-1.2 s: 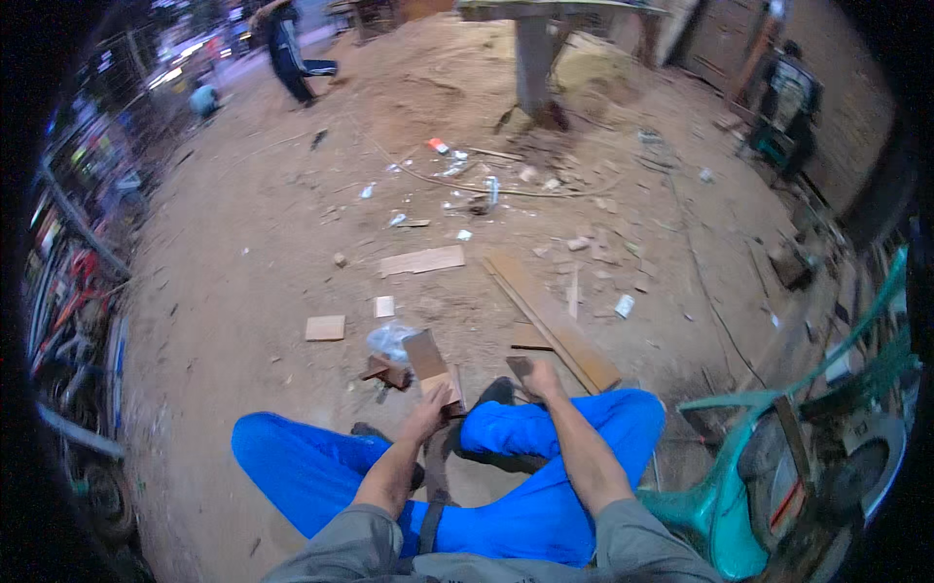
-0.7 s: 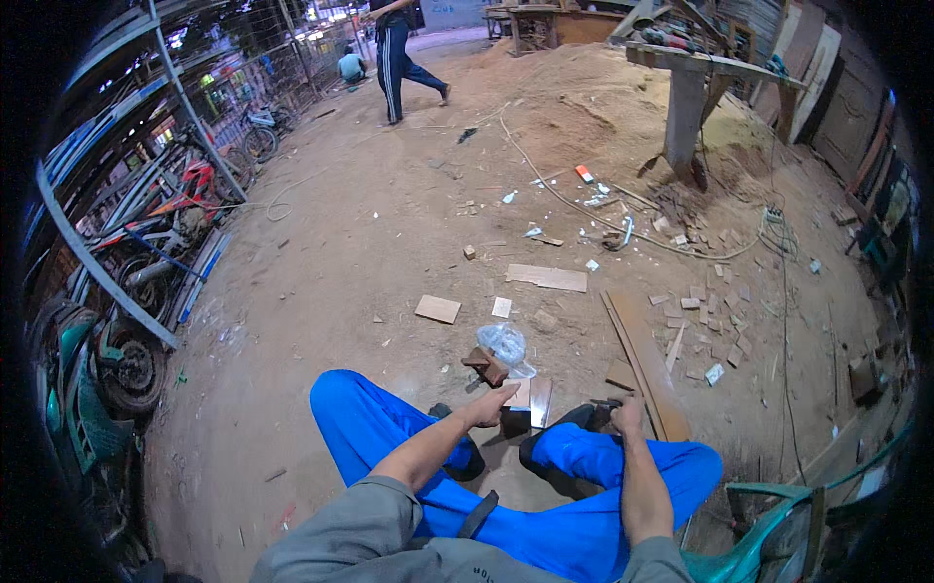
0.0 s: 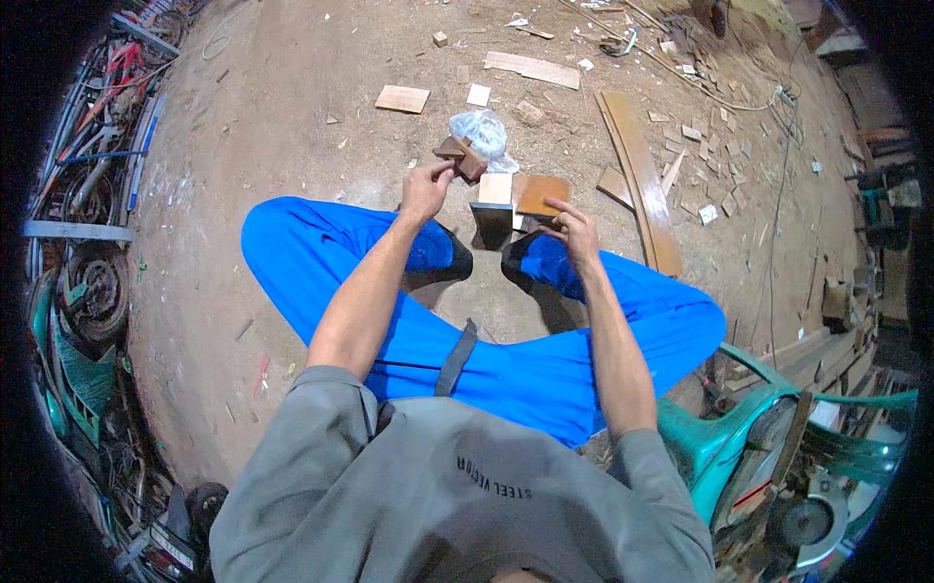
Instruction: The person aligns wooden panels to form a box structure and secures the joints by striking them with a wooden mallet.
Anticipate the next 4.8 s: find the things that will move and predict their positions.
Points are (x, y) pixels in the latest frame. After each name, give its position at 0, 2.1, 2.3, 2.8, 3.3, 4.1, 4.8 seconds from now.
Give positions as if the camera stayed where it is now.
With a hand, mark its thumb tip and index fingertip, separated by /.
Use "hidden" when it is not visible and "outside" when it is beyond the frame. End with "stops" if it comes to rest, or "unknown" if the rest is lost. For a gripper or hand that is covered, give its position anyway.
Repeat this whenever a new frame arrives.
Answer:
varnished brown wooden panel: (543, 195) (548, 193) (547, 198) (541, 230) (541, 233) (528, 196) (508, 204)
partly assembled wooden box: (493, 206) (493, 206) (493, 206) (487, 220) (477, 206) (477, 206) (512, 214)
small thin metal tool: (445, 168) (520, 225) (525, 230) (474, 219) (478, 196) (464, 191) (458, 211)
left hand: (451, 174)/(453, 165) (534, 227)/(526, 216) (536, 234)/(528, 225) (486, 212)/(480, 214) (479, 206)/(467, 198) (475, 203)/(461, 193) (473, 205)/(467, 206)
right hand: (559, 221)/(552, 202) (562, 230)/(562, 219) (563, 232)/(561, 219) (556, 248)/(555, 235) (567, 253)/(566, 238) (507, 214)/(509, 205) (487, 223)/(494, 219)

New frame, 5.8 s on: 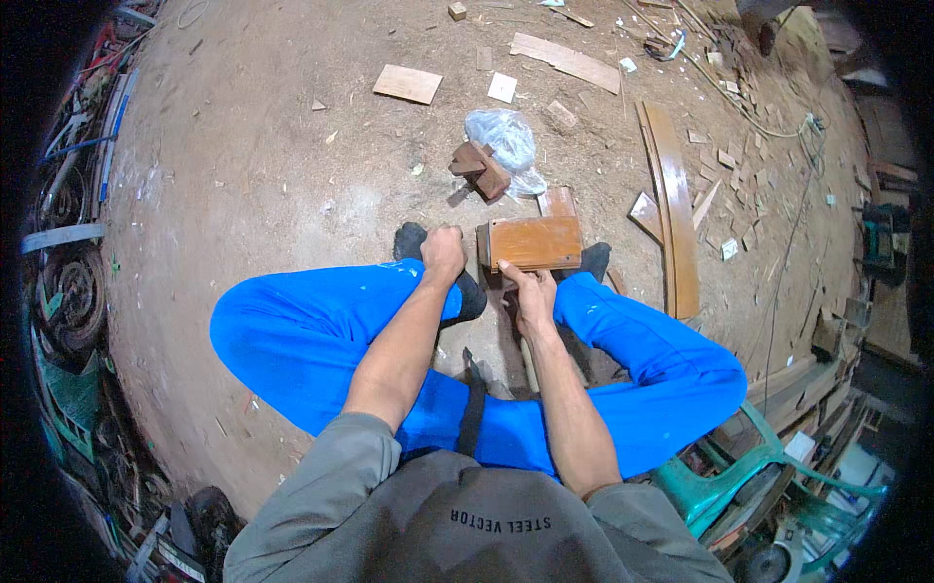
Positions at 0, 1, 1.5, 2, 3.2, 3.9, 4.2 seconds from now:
varnished brown wooden panel: (534, 243) (533, 238) (530, 235) (529, 233) (531, 232) (510, 243) (510, 243)
partly assembled wooden box: (486, 248) (483, 251) (483, 252) (487, 253) (517, 256) (496, 269) (496, 269)
small thin metal tool: hidden hidden (455, 202) (472, 216) (467, 219) (475, 223) (480, 224)
left hand: (458, 241)/(458, 236) (465, 234)/(465, 235) (458, 212)/(457, 207) (490, 222)/(487, 214) stops
right hand: (507, 262)/(517, 257) (510, 262)/(515, 255) (508, 260)/(514, 251) (504, 259)/(508, 250) (499, 260)/(500, 250) (456, 148)/(477, 150) (446, 165)/(463, 169)

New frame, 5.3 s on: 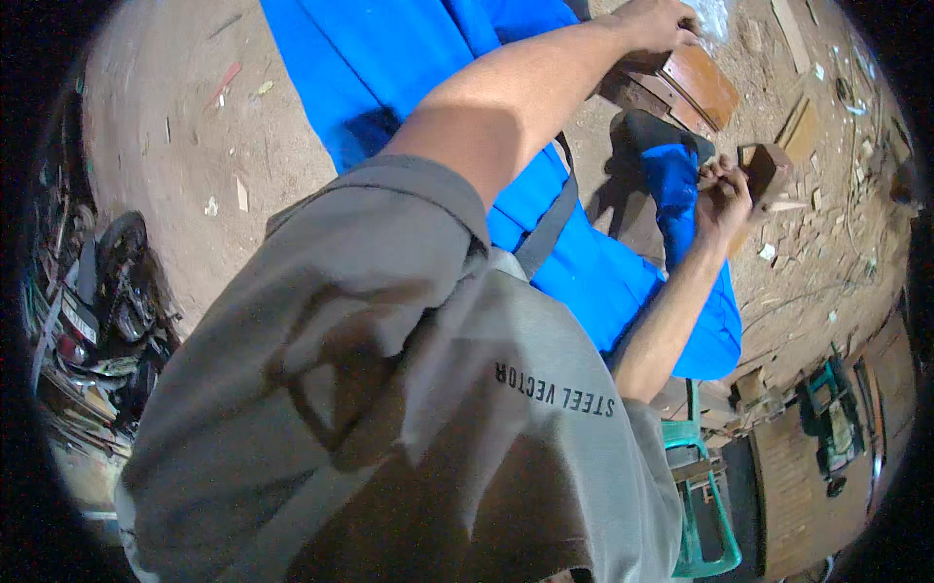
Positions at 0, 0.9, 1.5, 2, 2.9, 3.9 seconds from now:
varnished brown wooden panel: (700, 85) hidden hidden hidden hidden (719, 88)
partly assembled wooden box: (652, 96) hidden hidden hidden hidden (676, 88)
wooden mallet: (762, 175) hidden hidden hidden hidden (758, 81)
left hand: (698, 41)/(696, 28) (681, 20)/(673, 10) (674, 10)/(667, 4) (675, 9)/(669, 3) (686, 20)/(681, 15) (698, 41)/(700, 32)
right hand: (732, 169)/(731, 166) (710, 87)/(709, 108) (704, 88)/(696, 103) (703, 90)/(695, 105) (721, 117)/(715, 120) (736, 104)/(736, 103)

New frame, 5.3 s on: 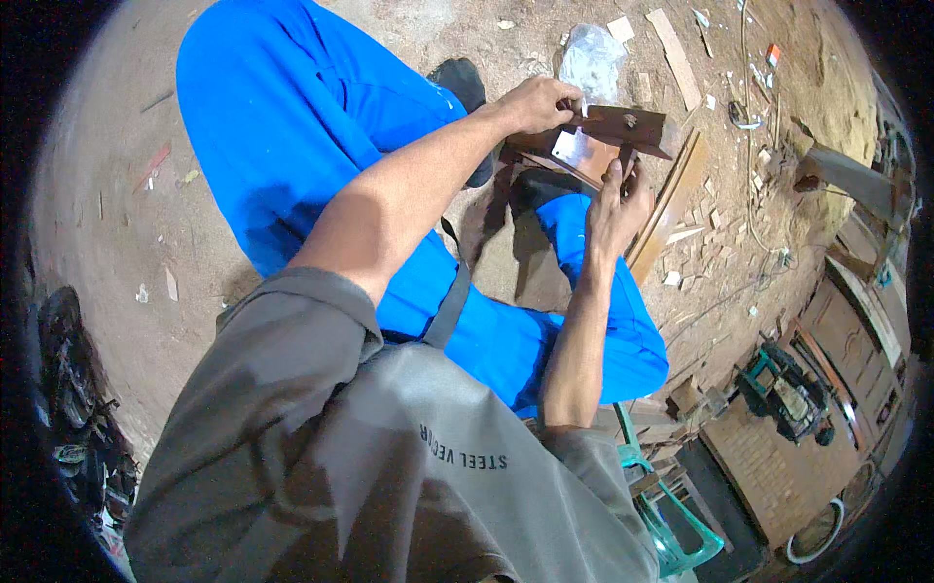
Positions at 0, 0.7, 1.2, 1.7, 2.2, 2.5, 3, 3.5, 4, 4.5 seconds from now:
wooden mallet: (628, 131) (619, 128) (638, 139) (620, 124) (664, 145) (660, 143) (618, 134) (620, 132) (633, 143) (633, 143)
small thin metal tool: (569, 105) (565, 104) (559, 107) (554, 104) (556, 109) stops
right hand: (620, 168)/(633, 158) (620, 166)/(631, 158) (626, 174)/(630, 167) (621, 166)/(622, 160) (643, 171)/(648, 161) (644, 175)/(642, 165) (627, 166)/(613, 164) (624, 163)/(611, 158) stops

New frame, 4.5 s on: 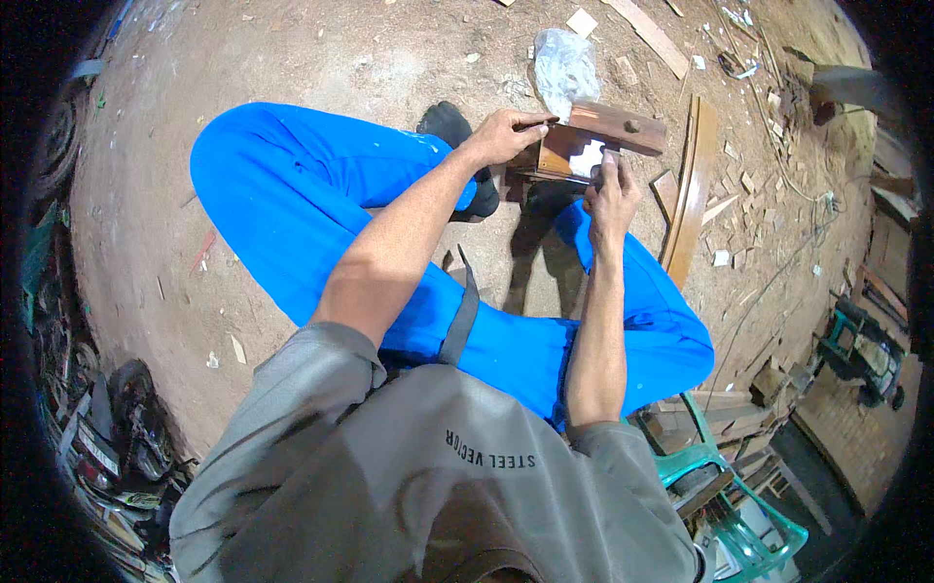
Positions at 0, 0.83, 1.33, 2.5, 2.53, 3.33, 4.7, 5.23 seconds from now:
wooden mallet: (616, 130) (601, 145) (584, 132) (584, 129) (588, 131) (598, 129) (603, 128) (583, 123)
right hand: (609, 159)/(600, 156) (599, 174)/(598, 178) (588, 167)/(585, 172) (590, 169)/(591, 172) (591, 169)/(591, 172) (596, 168)/(592, 167) (594, 169)/(594, 165) (583, 169)/(585, 165)

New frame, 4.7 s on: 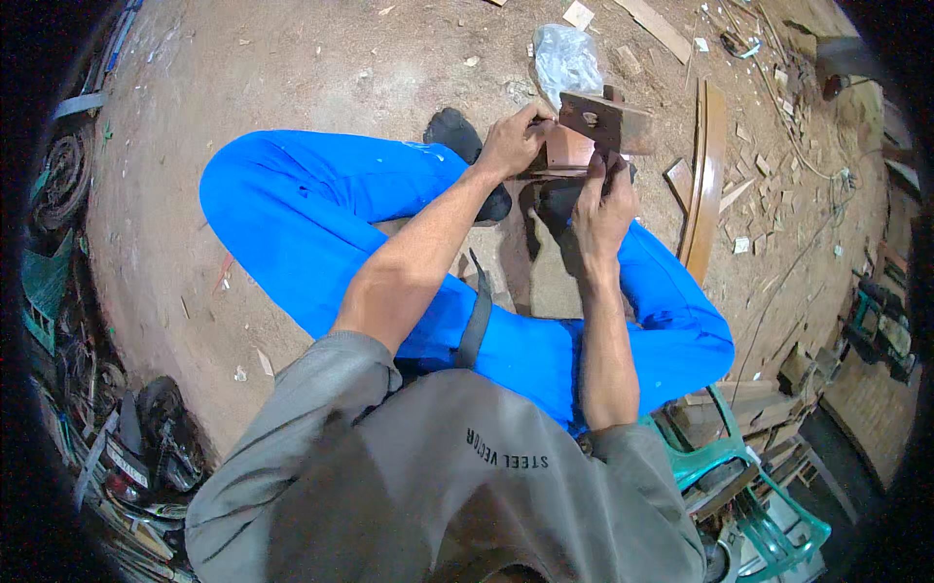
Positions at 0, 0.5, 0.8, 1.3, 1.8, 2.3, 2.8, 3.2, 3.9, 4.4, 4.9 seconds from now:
partly assembled wooden box: (540, 168) (538, 167) (536, 168) (540, 168) (539, 168) (535, 168) (551, 178) (540, 178) (540, 187) (545, 182) (548, 175)
wooden mallet: (604, 124) (585, 120) (579, 118) (618, 127) (610, 132) (592, 120) (658, 175) (643, 164) (634, 162) (658, 162) (588, 157)
left hand: (551, 130)/(550, 116) (548, 127)/(546, 115) (547, 128)/(546, 114) (551, 128)/(551, 119) (548, 121)/(554, 118) (545, 118)/(552, 114) (547, 125)/(553, 123) (536, 121)/(534, 114) (537, 180)/(530, 115) (547, 180)/(544, 117) (551, 181)/(550, 113)
right hand: (599, 167)/(599, 162) (589, 167)/(591, 163) (590, 159)/(593, 160) (607, 157)/(607, 145) (601, 165)/(605, 154) (587, 163)/(591, 163) (642, 182)/(636, 197) (609, 170)/(614, 179) (613, 168)/(609, 179) (654, 192)/(660, 179) (591, 189)/(595, 182)

